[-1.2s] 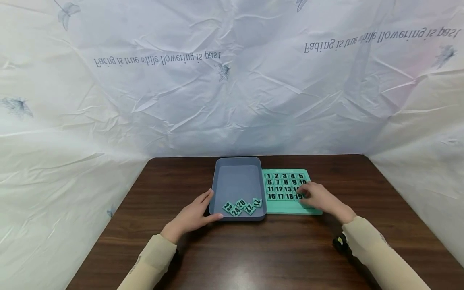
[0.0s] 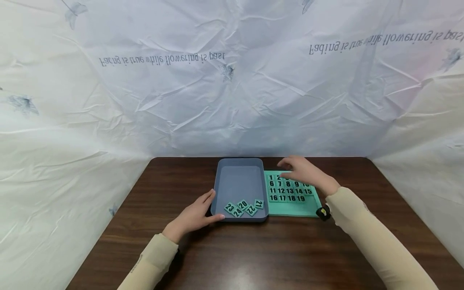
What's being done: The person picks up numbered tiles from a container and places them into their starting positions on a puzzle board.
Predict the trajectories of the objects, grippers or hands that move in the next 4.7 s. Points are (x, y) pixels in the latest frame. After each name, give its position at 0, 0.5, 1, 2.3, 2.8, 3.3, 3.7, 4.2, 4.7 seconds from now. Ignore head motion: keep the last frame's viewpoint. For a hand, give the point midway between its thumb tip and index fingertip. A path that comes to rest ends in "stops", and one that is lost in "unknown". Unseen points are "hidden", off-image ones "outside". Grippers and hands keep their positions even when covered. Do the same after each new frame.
green number tile 20: (242, 205) (242, 205) (242, 205) (243, 206) (244, 204) (243, 201) (242, 198) (256, 179) (294, 178)
right hand: (281, 173) (250, 177) (237, 193) (242, 214) (245, 210) (244, 206) (243, 202) (257, 183) (296, 181)

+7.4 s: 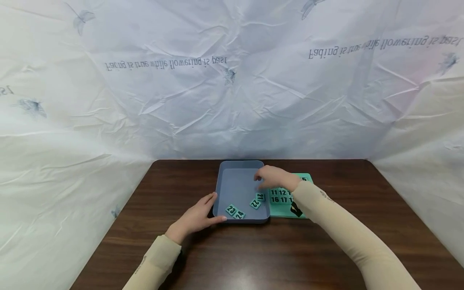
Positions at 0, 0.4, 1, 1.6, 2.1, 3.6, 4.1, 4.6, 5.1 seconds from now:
green number tile 21: (260, 197) (258, 196) (255, 194) (237, 189) (237, 190) (260, 173) (274, 184) (279, 200) (278, 207)
right hand: (257, 186) (261, 199) (259, 197) (237, 193) (238, 194) (260, 175) (274, 186) (278, 203) (278, 209)

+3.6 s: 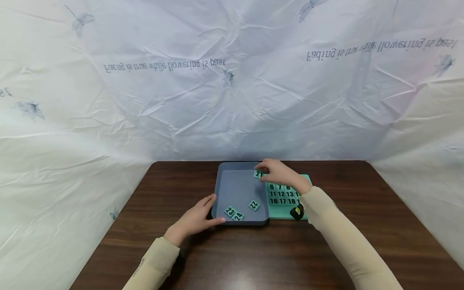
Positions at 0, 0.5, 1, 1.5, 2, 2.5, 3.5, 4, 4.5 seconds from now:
green number tile 21: (258, 174) (273, 185) (277, 202) (276, 208) stops
green number tile 22: (254, 205) (254, 205) (254, 205) (254, 205) (254, 205) (254, 205) (254, 205) (250, 203) (239, 198)
right hand: (259, 176) (273, 187) (277, 204) (277, 210) (277, 208) (270, 189) (256, 202) (255, 208) (240, 201)

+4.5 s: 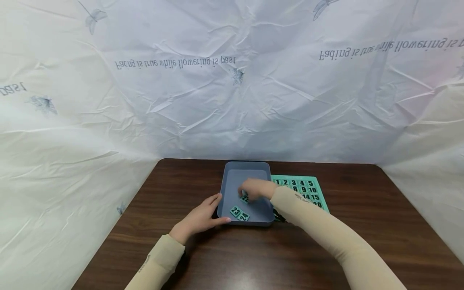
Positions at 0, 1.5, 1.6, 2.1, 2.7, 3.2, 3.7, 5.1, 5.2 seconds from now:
green number tile 22: (245, 197) (244, 196) (246, 193) (270, 182) (295, 196) (298, 207) (296, 211) (291, 211) (291, 211)
right hand: (246, 201) (245, 199) (247, 195) (271, 184) (296, 198) (299, 210) (298, 212) (258, 192) (252, 198)

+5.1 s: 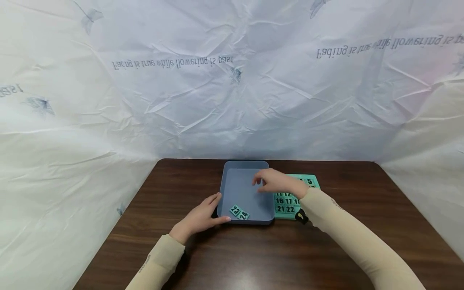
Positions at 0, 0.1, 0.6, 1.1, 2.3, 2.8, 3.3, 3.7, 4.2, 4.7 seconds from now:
green number tile 23: (236, 210) (236, 210) (236, 210) (241, 199) (260, 183) (299, 183) (306, 206) (304, 210) (304, 209) (300, 209)
right hand: (257, 191) (251, 197) (237, 218) (240, 210) (259, 186) (299, 186) (305, 208) (305, 211) (309, 209) (304, 210)

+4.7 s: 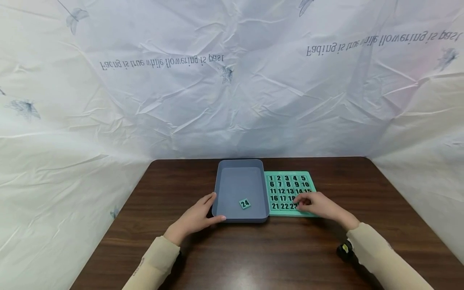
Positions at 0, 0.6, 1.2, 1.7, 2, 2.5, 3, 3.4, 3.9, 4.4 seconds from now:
green number tile 24: (244, 204) (244, 204) (244, 204) (244, 205) (244, 204) (258, 187) (292, 181) (310, 194) (312, 205) (311, 207)
right hand: (298, 207) (286, 184) (246, 199) (245, 210) (245, 207) (257, 191) (293, 184) (311, 196) (313, 209) (315, 209)

